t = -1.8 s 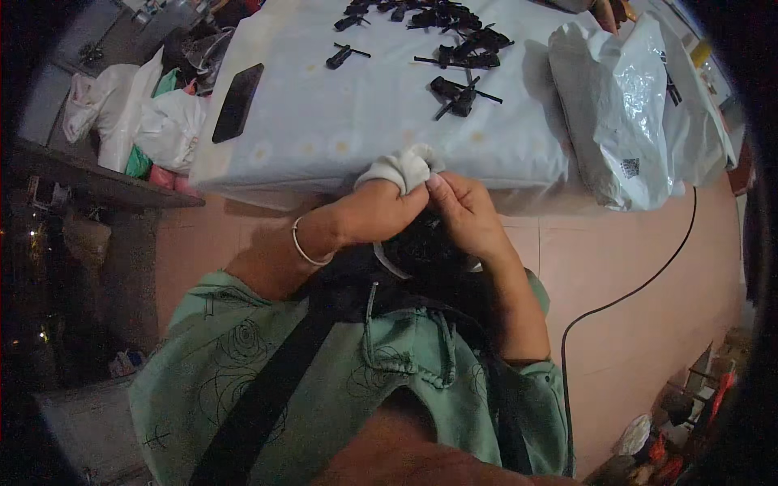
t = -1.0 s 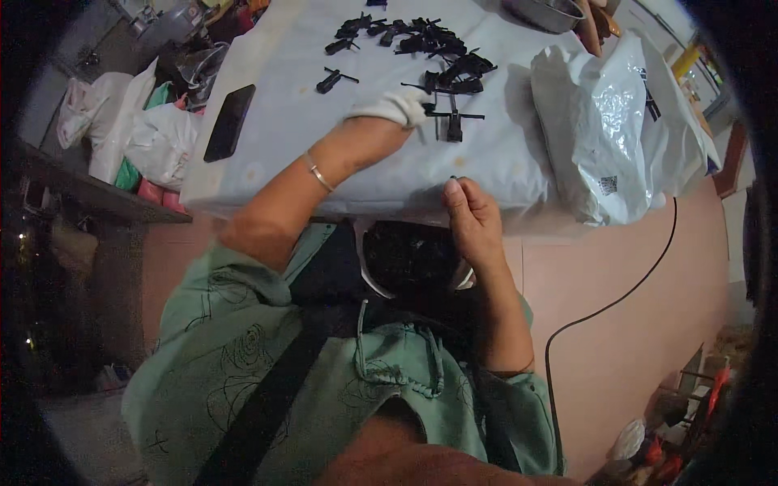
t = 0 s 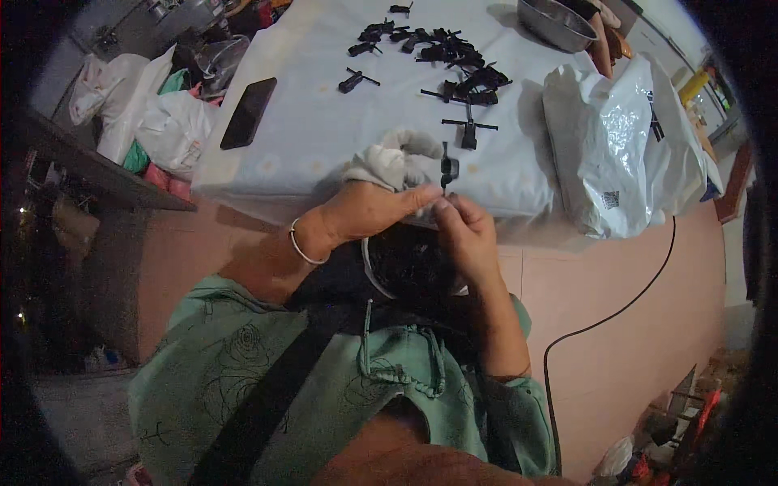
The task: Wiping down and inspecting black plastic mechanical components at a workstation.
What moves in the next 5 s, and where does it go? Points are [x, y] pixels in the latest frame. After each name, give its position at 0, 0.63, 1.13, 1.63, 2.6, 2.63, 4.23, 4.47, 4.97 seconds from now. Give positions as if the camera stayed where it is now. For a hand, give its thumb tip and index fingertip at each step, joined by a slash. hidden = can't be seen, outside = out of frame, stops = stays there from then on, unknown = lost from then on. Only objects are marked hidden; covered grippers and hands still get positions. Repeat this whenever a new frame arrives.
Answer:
black plastic part with crossbar: [449, 168] [435, 204] [434, 200] [430, 199] [433, 197] [432, 197] hidden hidden hidden
black plastic part with crossbar: [469, 135] [469, 135] [469, 135] [469, 135] [469, 135] [469, 135] [478, 178] [487, 191] [448, 191]
left hand: [436, 182]/[437, 156] [444, 216]/[451, 195] [429, 213]/[434, 198] [427, 215]/[428, 207] [431, 209]/[441, 201] [431, 210]/[441, 201] [464, 176]/[467, 163] [463, 186]/[471, 170] [440, 191]/[446, 193]
right hand: [437, 201]/[434, 214] [450, 199]/[451, 210] [433, 201]/[417, 216] [430, 203]/[413, 221] [434, 206]/[436, 217] [434, 207]/[436, 217] [473, 190]/[485, 174] [477, 186]/[487, 172] [445, 209]/[454, 195]

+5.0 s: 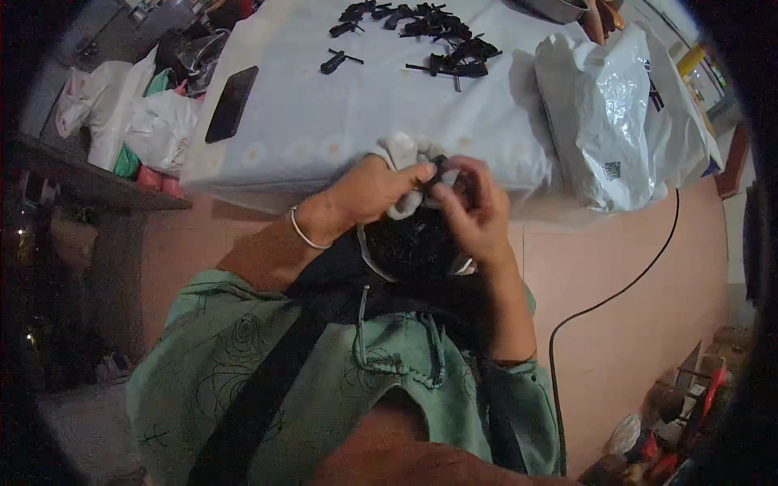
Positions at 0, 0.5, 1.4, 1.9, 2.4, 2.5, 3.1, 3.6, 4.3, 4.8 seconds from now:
black plastic part with crossbar: [436, 168] [434, 171] [427, 157] [436, 168] [421, 171] [423, 174] hidden hidden hidden hidden
black plastic part with crossbar: hidden hidden hidden hidden hidden hidden hidden hidden [341, 129] [338, 153]
black plastic part with crossbar: hidden hidden hidden hidden hidden hidden hidden [464, 103] [478, 112] [418, 97]
left hand: [431, 169]/[438, 171] [435, 182]/[436, 172] [425, 165]/[428, 155] [433, 182]/[439, 169] [423, 197]/[426, 187] [425, 196]/[426, 185] [488, 61]/[479, 51] [416, 117]/[430, 93] [334, 113]/[335, 80] [316, 154]/[328, 159]
right hand: [437, 187]/[446, 173] [444, 175]/[444, 192] [440, 184]/[437, 184] [439, 179]/[432, 192] [423, 177]/[412, 196] [427, 180]/[417, 199] [435, 179]/[442, 202] [449, 172]/[450, 189] [484, 143]/[493, 139] [384, 194]/[384, 189]

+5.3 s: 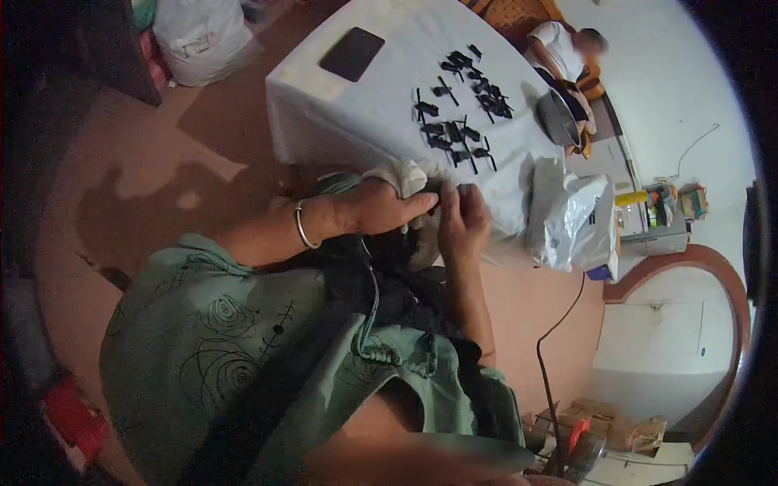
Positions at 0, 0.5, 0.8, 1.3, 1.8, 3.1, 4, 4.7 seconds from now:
black plastic part with crossbar: [434, 188] [437, 197] [431, 202] [423, 192] [428, 207] hidden hidden hidden
black plastic part with crossbar: [461, 156] [461, 156] [461, 156] [461, 156] [461, 156] [454, 157] [451, 194] [453, 175]
left hand: [432, 195]/[436, 185] [427, 209]/[438, 191] [422, 212]/[430, 197] [419, 200]/[431, 186] [425, 210]/[433, 203] [443, 196]/[446, 191] [446, 203]/[455, 191] [448, 188]/[456, 170]
right hand: [442, 186]/[445, 197] [441, 199]/[420, 208] [433, 202]/[413, 208] [429, 222]/[431, 213] [430, 214]/[425, 222] [471, 174]/[477, 175] [463, 193]/[461, 200] [455, 196]/[443, 197]

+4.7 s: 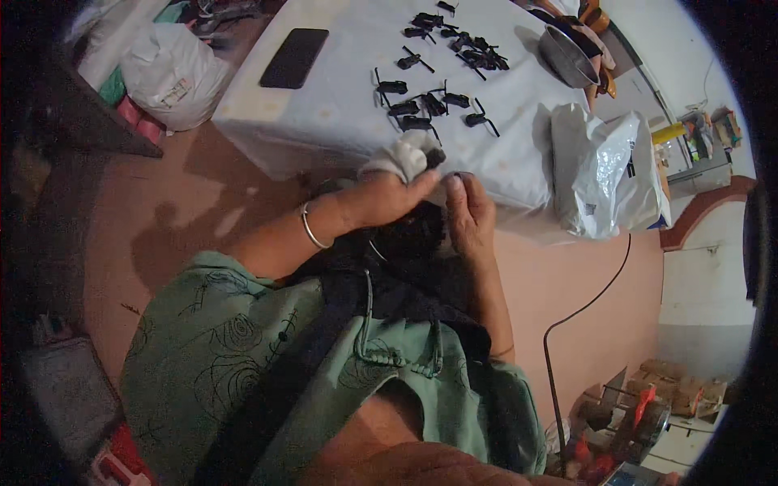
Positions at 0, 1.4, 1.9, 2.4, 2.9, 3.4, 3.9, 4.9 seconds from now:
black plastic part with crossbar: [416, 123] [416, 123] [428, 143] [443, 170] [438, 178] stops
left hand: [432, 174]/[438, 150] [426, 184]/[435, 163] [421, 195]/[439, 182] [436, 182]/[442, 160] [431, 188]/[439, 170] [430, 187]/[434, 174] [428, 192]/[433, 175] [422, 188]/[439, 164]
right hand: [446, 181]/[434, 184] [445, 148]/[453, 150] [461, 181]/[457, 186] [432, 191]/[441, 194] [438, 185]/[430, 195] [440, 180]/[418, 189] [444, 181]/[424, 198] [432, 197]/[432, 201]

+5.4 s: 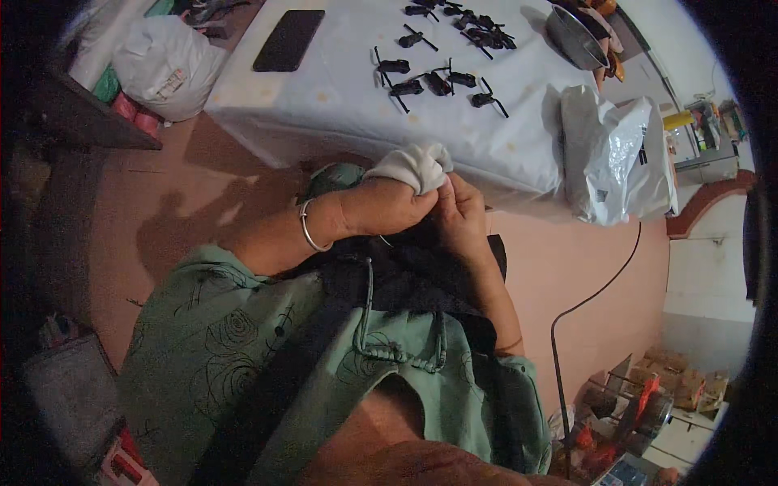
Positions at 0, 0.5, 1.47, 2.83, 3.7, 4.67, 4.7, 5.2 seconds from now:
black plastic part with crossbar: [407, 87] [407, 87] [449, 114] [433, 170] [437, 166] [441, 165] [440, 164] [438, 146]
left hand: [433, 182]/[443, 167] [420, 179]/[441, 160] [409, 174]/[430, 153] [429, 178]/[432, 153] [428, 182]/[437, 159] [433, 181]/[445, 165] [433, 182]/[445, 167] [435, 177]/[438, 167]
right hand: [435, 175]/[423, 187] [471, 164]/[459, 186] [457, 133]/[464, 139] [440, 209]/[438, 196] [436, 170]/[422, 187] [437, 176]/[433, 188] [436, 175]/[430, 187] [441, 158]/[432, 173]

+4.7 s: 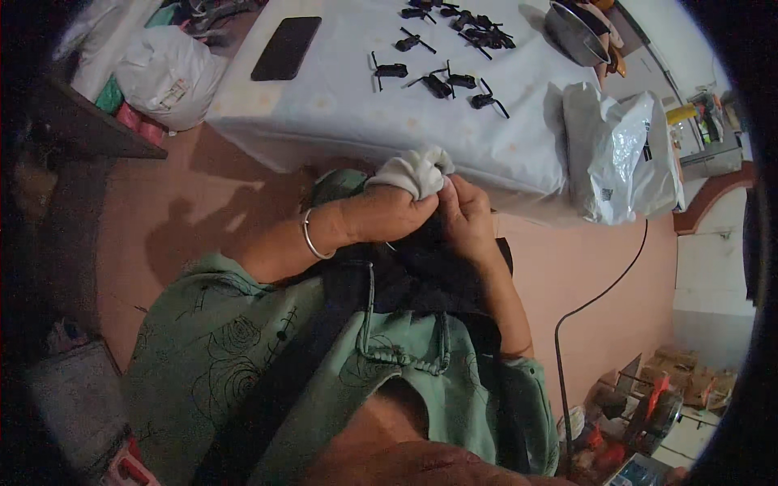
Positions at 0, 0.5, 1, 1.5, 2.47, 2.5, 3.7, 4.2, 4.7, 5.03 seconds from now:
black plastic part with crossbar: [483, 101] [483, 101] [484, 122] [455, 172] [436, 159] [435, 160] [433, 158] hidden hidden hidden
black plastic part with crossbar: [438, 86] [438, 86] [438, 86] [438, 86] [438, 86] [438, 86] [438, 86] [438, 86] [455, 101] [467, 156]
left hand: [434, 187]/[446, 171] [438, 181]/[440, 171] [437, 152]/[451, 134] [444, 190]/[452, 175] [432, 174]/[439, 157] [431, 174]/[438, 157] [435, 182]/[440, 172] [428, 172]/[439, 150] [432, 184]/[443, 176] [438, 153]/[455, 143]
right hand: [438, 179]/[432, 192] [443, 162]/[434, 177] [509, 131]/[514, 133] [461, 176]/[459, 169] [436, 166]/[424, 181] [436, 167]/[423, 182] [433, 170]/[420, 182] [453, 133]/[458, 136] [460, 118]/[473, 109] [476, 170]/[487, 153]

